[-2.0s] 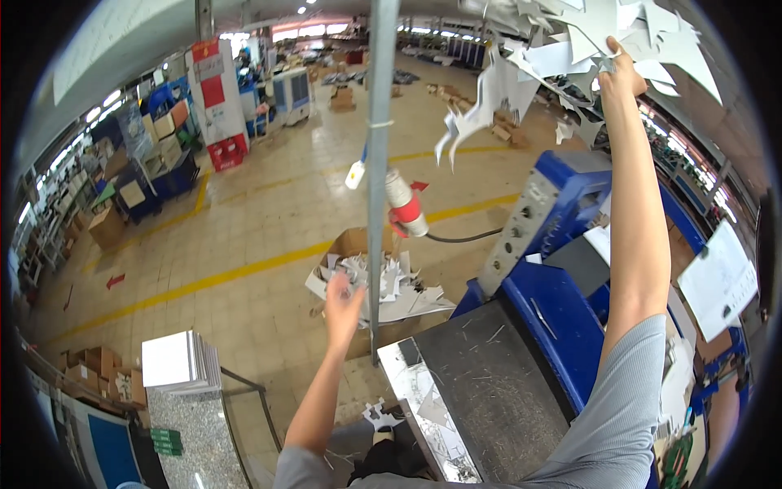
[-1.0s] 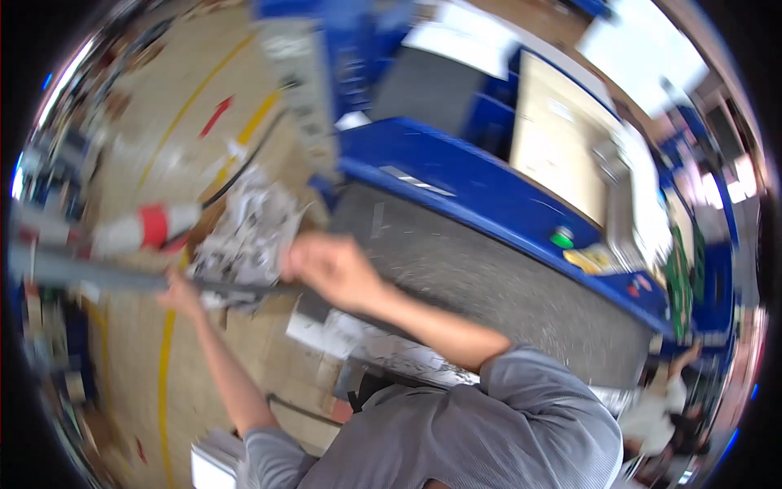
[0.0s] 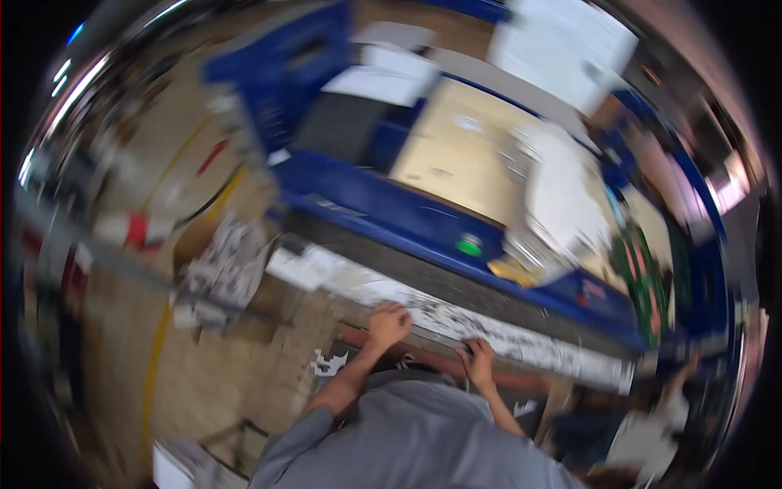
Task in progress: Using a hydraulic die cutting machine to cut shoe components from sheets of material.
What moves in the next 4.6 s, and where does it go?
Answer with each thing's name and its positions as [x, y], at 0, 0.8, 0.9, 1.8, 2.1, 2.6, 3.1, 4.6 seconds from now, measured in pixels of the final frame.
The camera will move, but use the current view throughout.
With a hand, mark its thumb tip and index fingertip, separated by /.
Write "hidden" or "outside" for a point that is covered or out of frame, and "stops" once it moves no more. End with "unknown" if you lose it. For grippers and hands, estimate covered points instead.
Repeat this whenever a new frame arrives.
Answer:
dark sliding cutting bed with metal edge: [446, 312] [433, 285] [423, 284] [597, 315] [597, 315] [597, 315] [597, 315] hidden
left hand: [407, 318]/[403, 317] [283, 414]/[278, 414] [263, 435]/[259, 434] [302, 434]/[309, 435] [265, 434]/[268, 434] [148, 334]/[147, 329] [154, 298]/[159, 300] [348, 80]/[352, 78]
right hand: [458, 351]/[465, 344] [443, 307]/[434, 319] [446, 304]/[436, 313] [249, 298]/[262, 297] [234, 300]/[240, 290] [265, 318]/[268, 312] [209, 270]/[214, 272] [317, 145]/[317, 148]

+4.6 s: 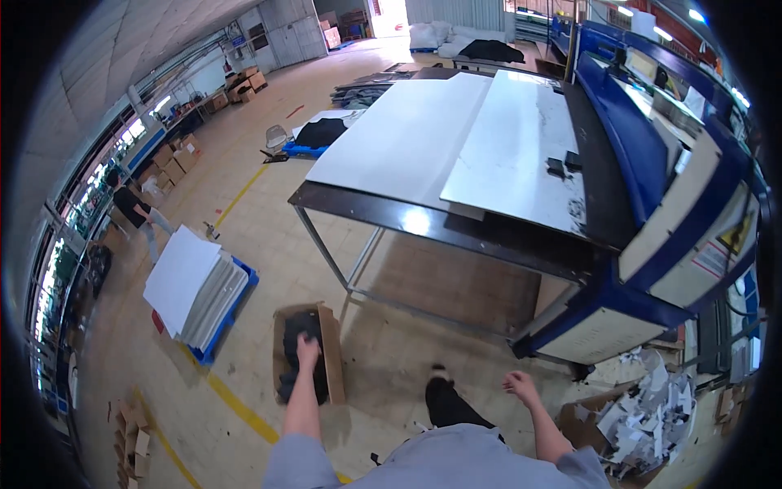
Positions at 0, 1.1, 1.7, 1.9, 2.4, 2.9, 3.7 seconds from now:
large white material sheet: [397, 134] [385, 119] [370, 123] [378, 118] [450, 74] [521, 118] [496, 92]
left hand: [314, 338]/[306, 332] [316, 160]/[317, 167] [267, 181]/[269, 184] [271, 180]/[272, 185] [343, 179]/[343, 182] [414, 150]/[410, 156] [443, 134]/[443, 134]
right hand: [507, 376]/[504, 377] [365, 199]/[379, 185] [423, 195]/[441, 201] [429, 178]/[440, 195] [515, 71]/[536, 84] [529, 186]/[525, 197] [522, 212]/[523, 216]

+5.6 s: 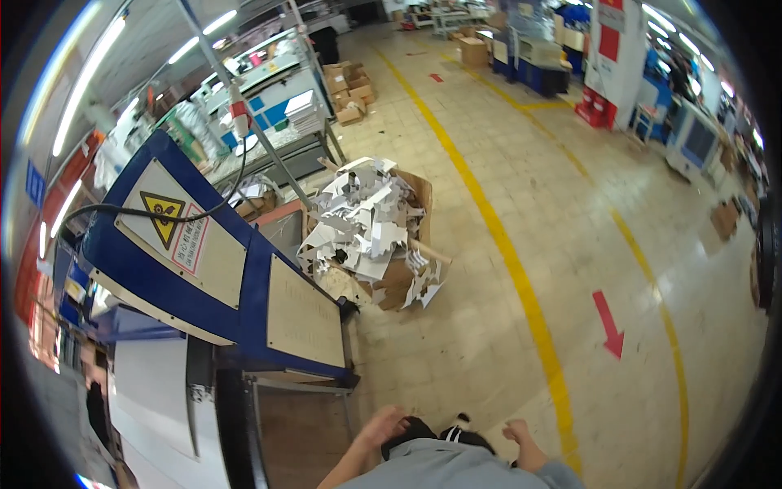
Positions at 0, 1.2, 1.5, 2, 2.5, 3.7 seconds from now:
left hand: [394, 413]/[402, 411] [300, 112]/[298, 113] [345, 152]/[348, 155] [381, 176]/[383, 183] [353, 182]/[355, 192] [228, 258]/[229, 266]
right hand: [506, 421]/[505, 424] [538, 166]/[537, 169] [499, 115]/[497, 117] [432, 126]/[434, 130] [361, 158]/[366, 161] [207, 216]/[207, 220]

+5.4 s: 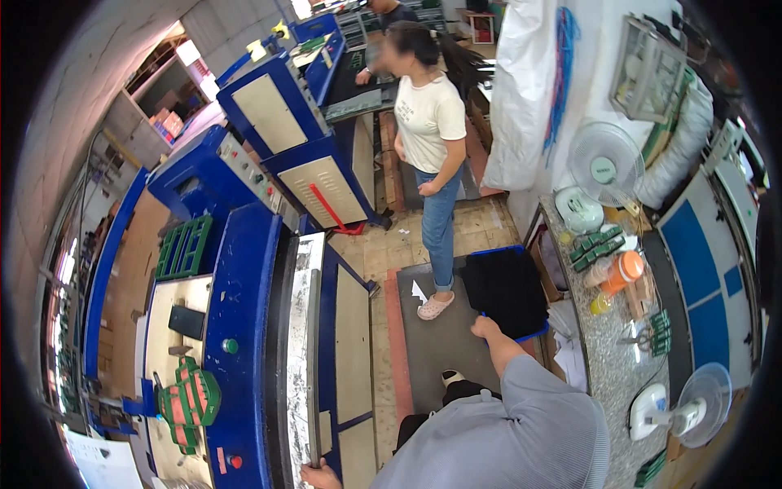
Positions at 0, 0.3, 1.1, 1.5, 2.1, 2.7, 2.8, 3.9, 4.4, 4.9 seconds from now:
dark sliding cutting bed with metal edge: [299, 379] [311, 392] [349, 413] [344, 388] stops
large white material sheet: [158, 461] [158, 461] [158, 461] [314, 431] [302, 401] [307, 403] [314, 404] [324, 409] [317, 398] [317, 398]
left hand: [323, 461]/[312, 465] [336, 459]/[324, 464] [313, 473]/[327, 464] [307, 474]/[314, 468] [315, 473]/[321, 463] outside/[324, 484] outside/[339, 485] outside outside [373, 466]/[376, 466]
right hand: [473, 328]/[476, 326] [484, 375]/[487, 375] [350, 365]/[346, 372] [318, 416]/[325, 421] [295, 415]/[303, 422] [302, 413]/[308, 417] [316, 409]/[323, 414] [332, 413]/[342, 419] [331, 385]/[335, 389] [196, 415]/[168, 374]

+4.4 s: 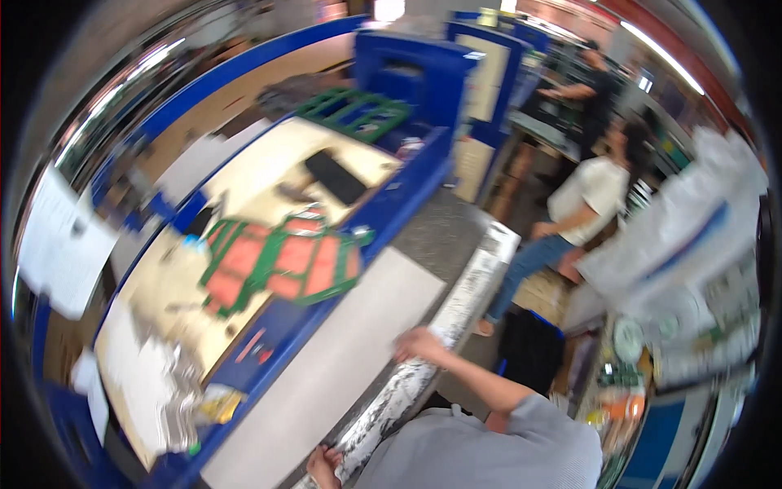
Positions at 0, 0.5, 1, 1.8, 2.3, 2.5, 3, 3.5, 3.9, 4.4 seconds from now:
green cutting die with red foam pads: [279, 263] [265, 270] [277, 251] [320, 441] [289, 433] [295, 437] [327, 421] [317, 415] [306, 419] [291, 427]
left hand: [318, 448]/[326, 447] [377, 437]/[375, 437] [320, 488]/[316, 486] outside outside/[255, 474] [286, 465]/[285, 461] [347, 439]/[345, 437] [350, 428]/[354, 423] [331, 408]/[332, 409] [306, 427]/[312, 425]
right hand: [397, 341]/[395, 346] [260, 287]/[250, 217] [265, 266]/[250, 217] [332, 462]/[310, 443] [294, 470]/[278, 454] [297, 472]/[303, 469] [353, 438]/[360, 440] [360, 424]/[366, 420] [346, 424]/[346, 417] [328, 458]/[328, 451]

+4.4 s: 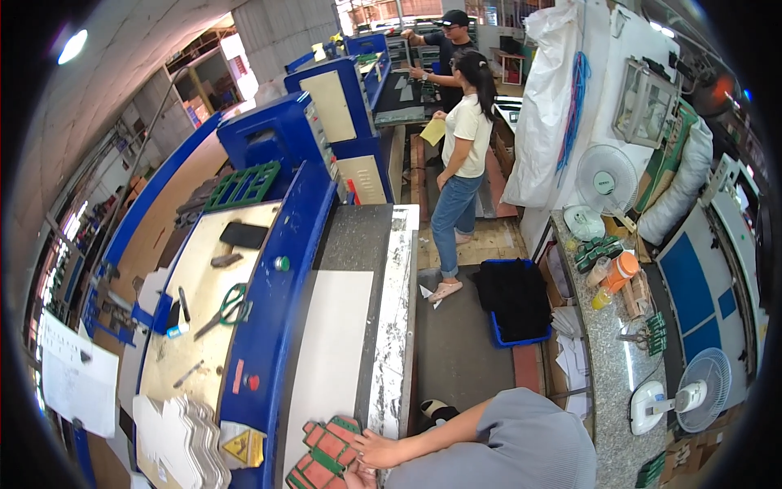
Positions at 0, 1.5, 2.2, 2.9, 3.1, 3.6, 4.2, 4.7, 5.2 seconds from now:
green cutting die with red foam pads: [326, 456] [328, 458] [321, 462] [317, 472] [314, 472] [312, 487] [313, 482] outside outside
left hand: [342, 452]/[346, 448] outside outside outside outside outside outside outside outside
right hand: [367, 464]/[365, 458] [353, 455]/[316, 443] [339, 464]/[325, 439] [338, 444]/[309, 420] [336, 447]/[310, 423] [375, 230]/[392, 206] [344, 455]/[324, 430] [333, 482]/[308, 463] [332, 477]/[308, 459]

